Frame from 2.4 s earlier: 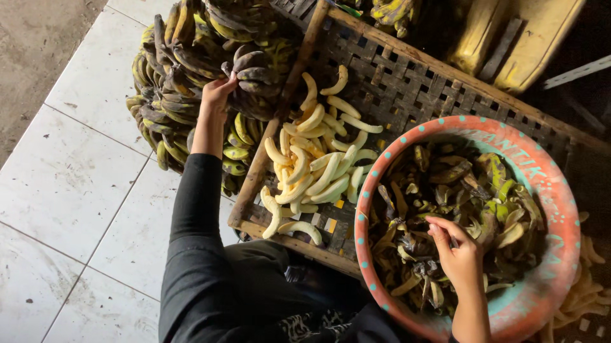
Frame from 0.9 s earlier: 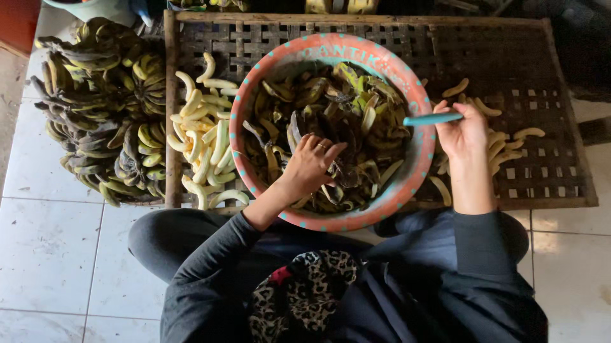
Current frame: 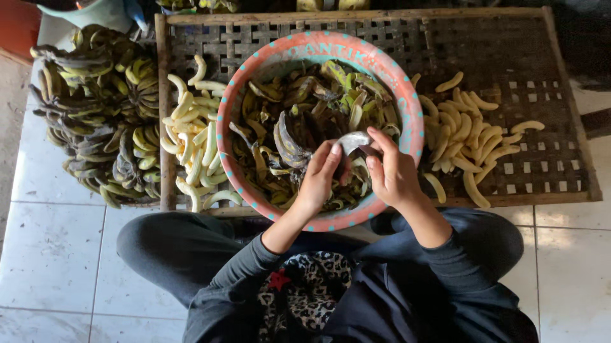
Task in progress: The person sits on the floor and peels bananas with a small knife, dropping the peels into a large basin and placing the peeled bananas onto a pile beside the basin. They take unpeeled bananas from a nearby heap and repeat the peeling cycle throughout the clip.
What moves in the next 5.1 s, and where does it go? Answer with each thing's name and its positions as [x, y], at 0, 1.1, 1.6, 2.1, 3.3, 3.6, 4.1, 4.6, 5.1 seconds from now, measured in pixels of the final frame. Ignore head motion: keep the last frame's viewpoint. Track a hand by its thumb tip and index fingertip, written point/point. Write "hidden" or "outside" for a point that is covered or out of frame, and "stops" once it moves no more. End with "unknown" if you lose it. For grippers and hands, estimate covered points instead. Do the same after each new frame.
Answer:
small knife with teal handle: [368, 151] [356, 145] [384, 187] [387, 196] [349, 180] [338, 187] [352, 181] [366, 176] [361, 173]
small greenish banana: [351, 143] [348, 157] [357, 179] [350, 194] [322, 160] [327, 171] [332, 169] [332, 167] [340, 167]
left hand: [334, 146]/[347, 148] [336, 164]/[342, 141] [349, 177]/[355, 164] [348, 201]/[352, 184] [302, 151]/[323, 145] [310, 156]/[342, 155] [320, 160]/[337, 157] [321, 162]/[323, 143] [338, 169]/[334, 143]
right hand: [370, 156]/[374, 130] [360, 152]/[363, 152] [385, 155]/[370, 174] [393, 165]/[377, 190] [352, 185]/[349, 162] [346, 194]/[335, 171] [346, 187]/[341, 170] [365, 171]/[362, 147] [367, 139]/[370, 138]

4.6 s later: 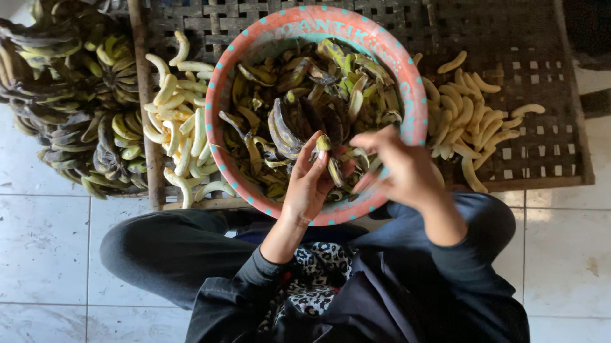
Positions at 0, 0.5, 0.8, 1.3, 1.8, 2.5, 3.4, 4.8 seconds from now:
small knife with teal handle: [370, 171] [364, 168] [361, 166] [355, 162] [346, 169] [354, 157] hidden hidden
small greenish banana: [331, 160] [340, 160] [338, 157] [324, 149] [319, 153] [331, 169] [324, 153] [328, 153]
left hand: [320, 155]/[321, 133] [339, 163]/[334, 134] [335, 168]/[333, 133] [332, 163]/[319, 127] [329, 166]/[313, 134] [335, 180]/[334, 144] [320, 158]/[310, 129] [325, 160]/[316, 131]
right hand: [368, 166]/[366, 141] [371, 131]/[374, 130] [383, 120]/[381, 111] [340, 163]/[345, 150] [338, 163]/[341, 152] [347, 161]/[346, 167] [348, 165]/[337, 141] [347, 159]/[340, 141]

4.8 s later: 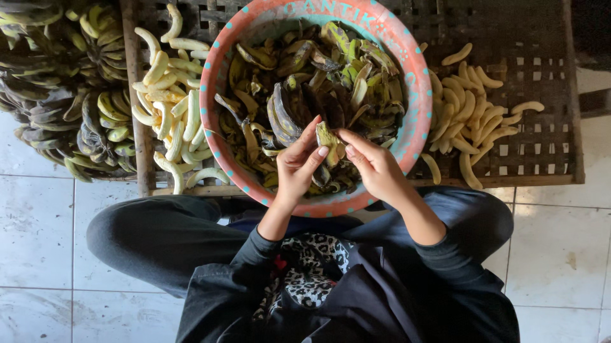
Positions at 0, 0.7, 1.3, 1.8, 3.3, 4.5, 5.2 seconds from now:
small knife with teal handle: hidden hidden hidden [370, 153] [392, 144] hidden hidden
small greenish banana: [328, 143] [339, 149] [325, 149] [345, 170] [342, 162] hidden hidden
left hand: [325, 150]/[316, 119] [339, 157]/[332, 126] [331, 152]/[323, 127] [336, 157]/[342, 148] [339, 170]/[342, 133] [295, 144]/[286, 127] [279, 229]/[254, 191]
right hand: [348, 150]/[341, 131] [343, 141]/[349, 133] [337, 160]/[346, 151] [353, 158]/[357, 164] [389, 129]/[374, 123] [424, 102]/[438, 83] [348, 156]/[344, 135]

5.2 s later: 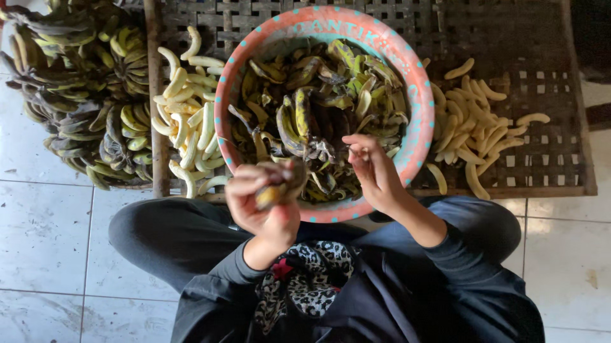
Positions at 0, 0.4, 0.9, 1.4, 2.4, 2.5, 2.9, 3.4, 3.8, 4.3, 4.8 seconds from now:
small knife with teal handle: hidden [386, 180] [380, 179] [388, 162] [366, 153] [365, 153] [380, 152] [376, 147] [380, 153] [444, 118] [385, 139]
small mottled yellow banana: [279, 187] [319, 169] [340, 162] [327, 150] [338, 151] [338, 150] [342, 142] [322, 129] [329, 137] [346, 161] [351, 158]
left hand: [283, 221]/[261, 186] [288, 166]/[301, 143] [341, 169]/[342, 152] [301, 145]/[320, 136] [326, 144]/[343, 134] [343, 151]/[342, 136] [351, 155]/[338, 129] [335, 141]/[330, 130] [328, 143]/[326, 120] [350, 165]/[350, 143] [351, 160]/[353, 138]
right hand: [351, 159]/[348, 140] [352, 187]/[358, 162] [354, 170]/[357, 162] [379, 145]/[373, 148] [349, 148]/[354, 143] [350, 149]/[354, 142] [360, 140]/[356, 141] [353, 150]/[357, 134] [354, 154]/[355, 149] [425, 101]/[420, 99] [362, 140]/[362, 141]

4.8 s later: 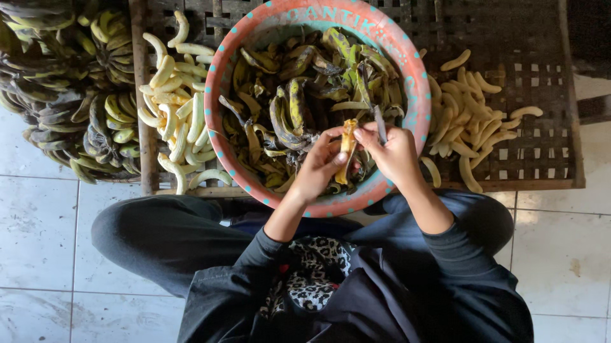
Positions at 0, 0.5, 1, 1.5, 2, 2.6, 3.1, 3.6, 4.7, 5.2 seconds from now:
small knife with teal handle: [381, 131] [418, 130] [408, 142] [519, 112] [447, 85] hidden hidden [380, 161] hidden hidden
dark bunch of unpeeled bananas: [302, 114] [302, 114] [302, 114] [311, 122] [323, 111] [301, 114] stops
small mottled yellow banana: [347, 151] [386, 120] [388, 96] [495, 110] hidden hidden hidden hidden hidden hidden
small mottled yellow banana: hidden hidden hidden hidden [316, 126] [353, 145] [349, 141] [339, 142] [315, 125] [317, 130]
left hand: [347, 153]/[348, 130] [303, 133]/[302, 119] [314, 99]/[314, 89] [303, 99]/[280, 99] [310, 135]/[312, 110] [343, 152]/[341, 124] [341, 149]/[344, 125] [341, 148]/[329, 125] [313, 134]/[326, 120] [314, 135]/[324, 133]
right hand: [358, 133]/[358, 134] [398, 111]/[386, 109] [383, 115]/[383, 110] [487, 116]/[498, 119] [433, 99]/[438, 96] [371, 156]/[371, 129] [364, 134]/[368, 126] [378, 127]/[361, 144] [347, 167]/[339, 151] [340, 175]/[336, 153]

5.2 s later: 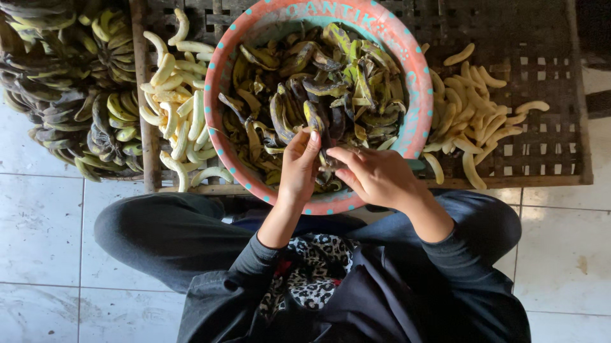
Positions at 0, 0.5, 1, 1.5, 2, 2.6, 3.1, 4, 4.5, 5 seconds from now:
small knife with teal handle: hidden hidden [363, 137] [367, 149] [365, 154] [381, 142] [370, 160] [462, 124] [510, 105] [460, 72]
dark bunch of unpeeled bananas: [300, 111] [300, 111] [300, 111] [300, 111] [300, 111] [300, 111] [300, 111] [300, 111] [312, 113] [313, 119]
small mottled yellow banana: [316, 128] [330, 146] [334, 147] [333, 150] [323, 150] [330, 150] [320, 151] [342, 148] [490, 101] hidden
left hand: [313, 133]/[323, 130] [324, 147]/[333, 143] [337, 161]/[337, 147] [327, 155]/[338, 141] [321, 146]/[331, 138] [325, 149]/[330, 135] [317, 148]/[313, 135] [339, 154]/[335, 133] [288, 109]/[271, 111] [331, 178]/[345, 166]
right hand: [340, 173]/[335, 151] [378, 119]/[376, 104] [339, 141]/[342, 132] [347, 130]/[344, 136] [346, 139]/[342, 142] [359, 131]/[362, 123] [347, 147]/[347, 147] [346, 165]/[351, 149] [473, 101]/[485, 101] [441, 92]/[454, 78]

